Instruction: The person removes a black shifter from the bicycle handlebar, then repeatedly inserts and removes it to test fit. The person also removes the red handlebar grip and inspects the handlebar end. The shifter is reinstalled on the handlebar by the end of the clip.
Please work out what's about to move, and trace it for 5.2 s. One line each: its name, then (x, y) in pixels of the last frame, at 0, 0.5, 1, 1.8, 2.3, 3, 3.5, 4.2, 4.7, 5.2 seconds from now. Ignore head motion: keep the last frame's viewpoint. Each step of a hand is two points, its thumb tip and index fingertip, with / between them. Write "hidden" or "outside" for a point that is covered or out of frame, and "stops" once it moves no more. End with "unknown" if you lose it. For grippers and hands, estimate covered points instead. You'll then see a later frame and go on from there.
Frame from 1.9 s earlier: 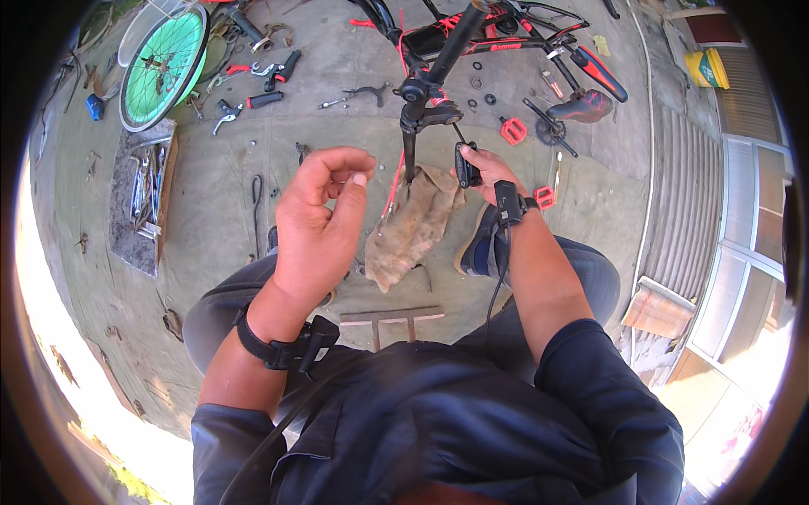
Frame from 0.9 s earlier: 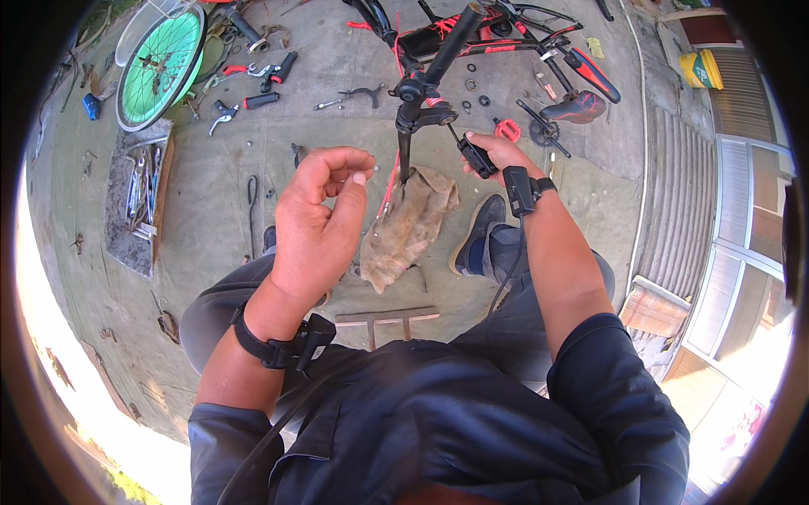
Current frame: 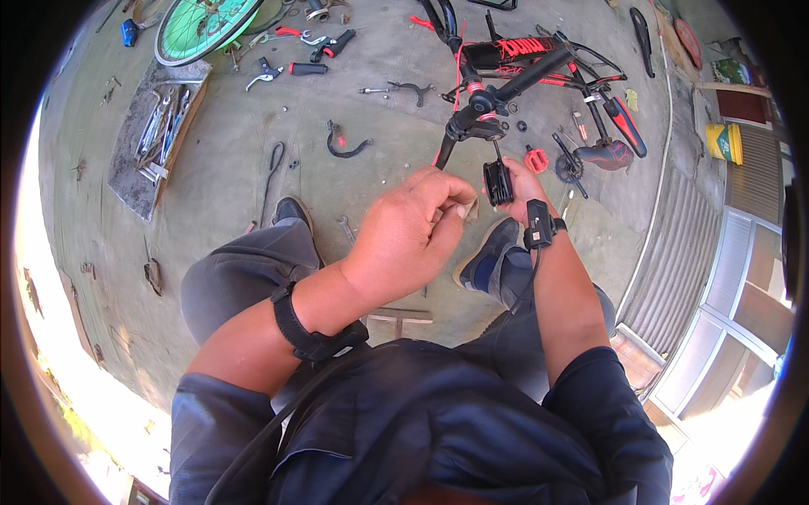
black folding hex key tool: (498, 182) (508, 165) (503, 178) (464, 198) stops
black handlebar with stem: (463, 124) (463, 124) (463, 124) (463, 124) (454, 124) (447, 124) (445, 125) (449, 126) (452, 125) (465, 137)
black and red bicycle frame: (516, 57) (516, 57) (516, 57) (516, 57) (532, 60) (529, 60) (535, 62) (538, 63) (536, 64) (530, 67)
long red and white striped sleeve: (475, 88) (475, 88) (475, 88) (475, 88) (483, 102) (475, 96) (473, 95) (476, 95) (473, 89) (473, 108)
short red and white striped sleeve: hidden hidden hidden (481, 115) (474, 116) (466, 116) (464, 114) (467, 113) (467, 117) hidden
left hand: (455, 212)/(462, 200) (462, 229)/(470, 214) (456, 227)/(466, 214) (436, 211)/(446, 198) (452, 153)/(437, 112) (454, 145)/(443, 117) (400, 157)/(392, 131) (450, 148)/(439, 113) (453, 141)/(447, 112) (462, 156)/(458, 121)
right hand: (503, 155)/(490, 166) (493, 169)/(515, 163) (490, 186)/(509, 176) (484, 149)/(476, 148) (489, 118)/(473, 120) (496, 124)/(476, 132) (490, 135)/(472, 140) (494, 124)/(473, 126) (490, 130)/(472, 130) (486, 145)/(469, 142)

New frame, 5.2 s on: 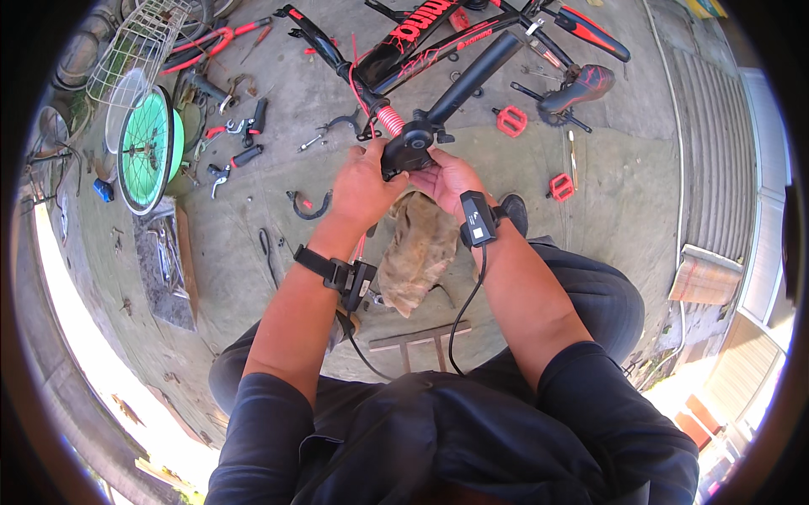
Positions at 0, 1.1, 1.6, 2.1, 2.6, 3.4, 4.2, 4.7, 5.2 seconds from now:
black handlebar with stem: (399, 154) (407, 192) (407, 213) (443, 248) (471, 241) (449, 250) (419, 255) (416, 254) (422, 244)
black and red bicycle frame: (426, 35) (426, 45) (417, 47) (406, 45) (411, 42) (404, 38) stops
long red and white striped sleeve: (389, 120) (403, 142) (401, 144) (412, 185) (433, 157) (338, 144) (256, 197) (221, 205) (188, 233)
short red and white striped sleeve: hidden (419, 159) (426, 175) (442, 209) (467, 187) (420, 177) (372, 202) (366, 204) (371, 192)
left hand: (402, 178)/(381, 143) (388, 108)/(381, 128) (381, 100)/(380, 119) (362, 94)/(363, 113) (350, 114)/(342, 119) (284, 210)/(307, 154) (230, 217)/(240, 184) (196, 220)/(207, 197) (159, 224)/(171, 206)
right hand: (432, 145)/(414, 150) (434, 166)/(422, 168) (434, 189)/(434, 182) (461, 213)/(452, 212) (484, 191)/(466, 193) (455, 182)/(422, 184) (393, 208)/(379, 200) (385, 207)/(374, 190) (398, 192)/(380, 187)

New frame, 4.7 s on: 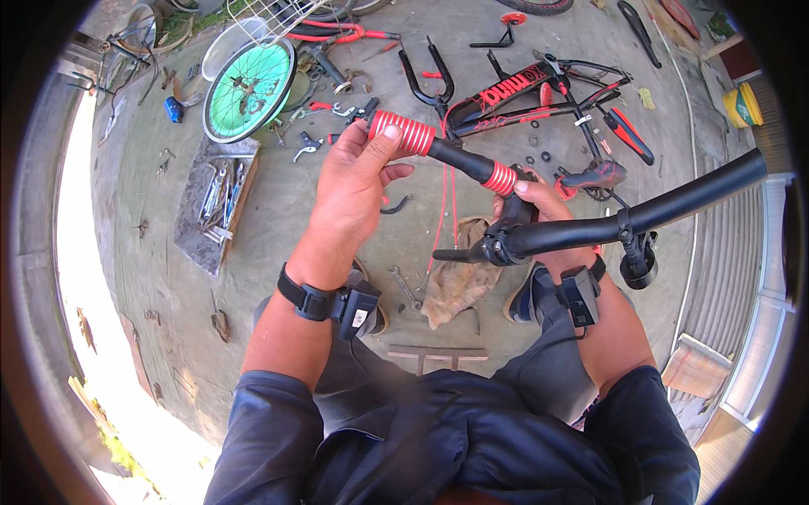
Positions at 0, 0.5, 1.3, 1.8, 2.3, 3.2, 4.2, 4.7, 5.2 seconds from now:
black handlebar with stem: (502, 242) (511, 234) (477, 245) (487, 243) (504, 244) (518, 232) (496, 214) (486, 210) (491, 180)
long red and white striped sleeve: (402, 133) (339, 145) (443, 222) (400, 193) (363, 172) (291, 167) (332, 137) stops
short red and white striped sleeve: (502, 179) (513, 169) (476, 181) (421, 142) (373, 118) (287, 150) (295, 171) stops
left hand: (388, 127)/(394, 121) (330, 118)/(340, 116) (479, 192)/(472, 182) (420, 147)/(417, 146) (365, 120)/(371, 118) (281, 151)/(286, 153) (407, 156)/(411, 141) (440, 162)/(441, 155) (435, 136)/(446, 140)
right hand: (519, 182)/(502, 177) (532, 174)/(511, 173) (503, 185)/(475, 180) (515, 175)/(491, 177) (525, 177)/(501, 176) (544, 163)/(517, 164) (525, 160)/(518, 159) (501, 178)/(502, 152) (492, 170)/(494, 135)

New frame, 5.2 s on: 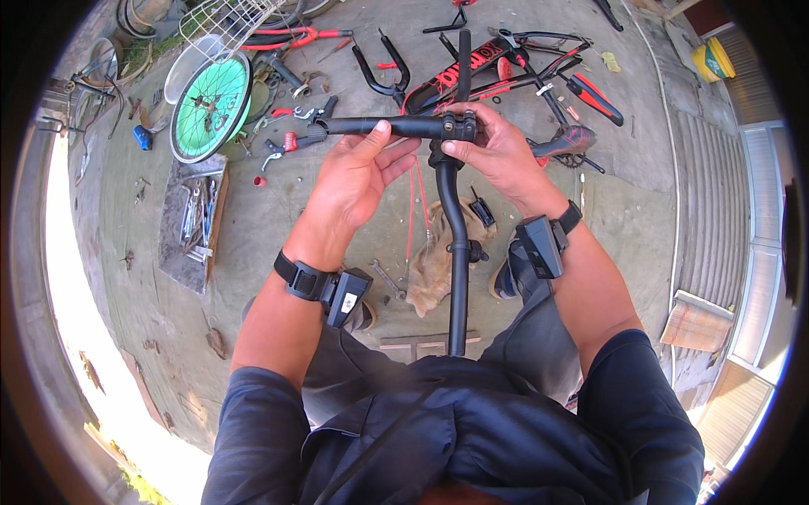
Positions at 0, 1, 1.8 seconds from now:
right hand: (444, 147)/(443, 112) (433, 152)/(442, 113) (428, 153)/(440, 119)

